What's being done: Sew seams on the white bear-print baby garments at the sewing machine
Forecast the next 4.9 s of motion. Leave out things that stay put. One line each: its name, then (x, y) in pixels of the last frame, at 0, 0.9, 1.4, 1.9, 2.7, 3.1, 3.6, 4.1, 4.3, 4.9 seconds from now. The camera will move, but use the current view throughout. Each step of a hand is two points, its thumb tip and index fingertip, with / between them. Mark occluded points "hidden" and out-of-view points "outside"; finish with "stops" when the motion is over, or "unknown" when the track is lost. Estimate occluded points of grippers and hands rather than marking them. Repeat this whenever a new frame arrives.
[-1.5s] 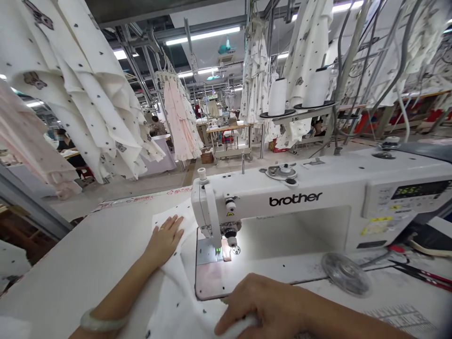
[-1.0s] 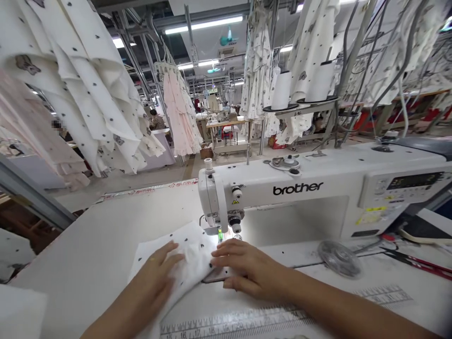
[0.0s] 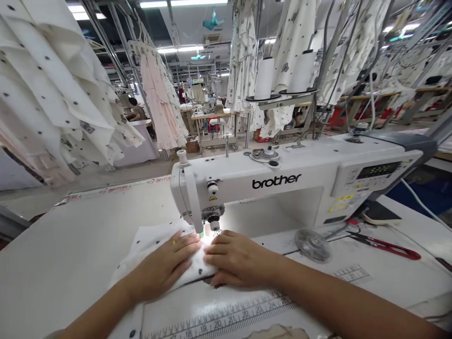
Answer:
white bear-print ruffled bodice piece: (155, 259) (158, 252) (155, 249) (150, 249) (152, 240) (151, 238) (150, 238) (113, 279) (110, 281) (124, 284)
left hand: (187, 260)/(204, 246) (189, 253)/(203, 253) (196, 260)/(202, 250) (196, 248)/(201, 253) (193, 241)/(205, 241) (190, 233)/(200, 235) (187, 233)/(198, 234) (165, 232)/(169, 226) (188, 287)/(185, 285) (191, 247)/(193, 237)
right hand: (211, 287)/(209, 266) (213, 288)/(208, 263) (209, 266)/(208, 250) (207, 248)/(211, 252) (207, 271)/(203, 243) (208, 265)/(204, 241) (210, 259)/(207, 241) (213, 256)/(207, 247) (211, 257)/(206, 252) (214, 288)/(207, 277)

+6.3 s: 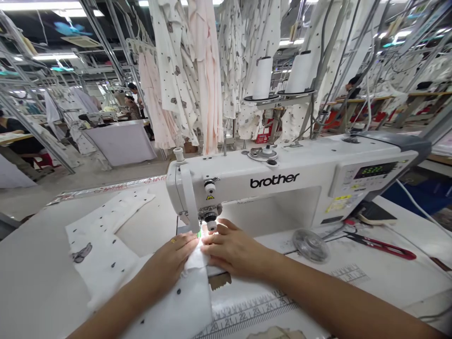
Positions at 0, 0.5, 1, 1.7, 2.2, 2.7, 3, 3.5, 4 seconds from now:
white bear-print ruffled bodice piece: (127, 273) (128, 265) (131, 262) (127, 258) (132, 281) (139, 312) (156, 304) (146, 291) (137, 300)
left hand: (187, 252)/(203, 242) (183, 250)/(202, 250) (181, 258)/(203, 255) (180, 244)/(198, 238) unknown
right hand: (208, 262)/(205, 257) (207, 262)/(204, 248) (207, 270)/(202, 256) (208, 261)/(205, 246) (200, 293)/(189, 269) (200, 324)/(186, 295) (205, 297)/(200, 270) (203, 280)/(195, 256) (202, 268)/(195, 258)

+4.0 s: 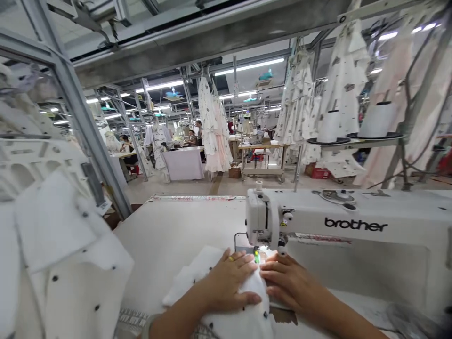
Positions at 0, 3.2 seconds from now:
white bear-print ruffled bodice piece: (215, 292) (201, 285)
left hand: (263, 306)/(262, 268) (172, 312)/(182, 273)
right hand: (268, 292)/(258, 280) (270, 338)/(266, 318)

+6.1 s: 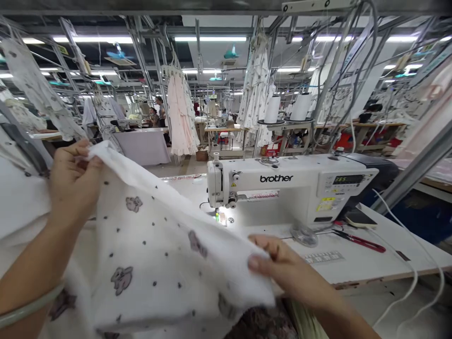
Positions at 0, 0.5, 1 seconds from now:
white bear-print ruffled bodice piece: (163, 225) (163, 225) (141, 233)
large white bear-print garment panel: (162, 250) (164, 287) (159, 298)
left hand: (108, 157)/(90, 150) (164, 209)/(168, 209) (166, 245)/(167, 244)
right hand: (251, 267)/(246, 269) outside (219, 307)/(212, 310)

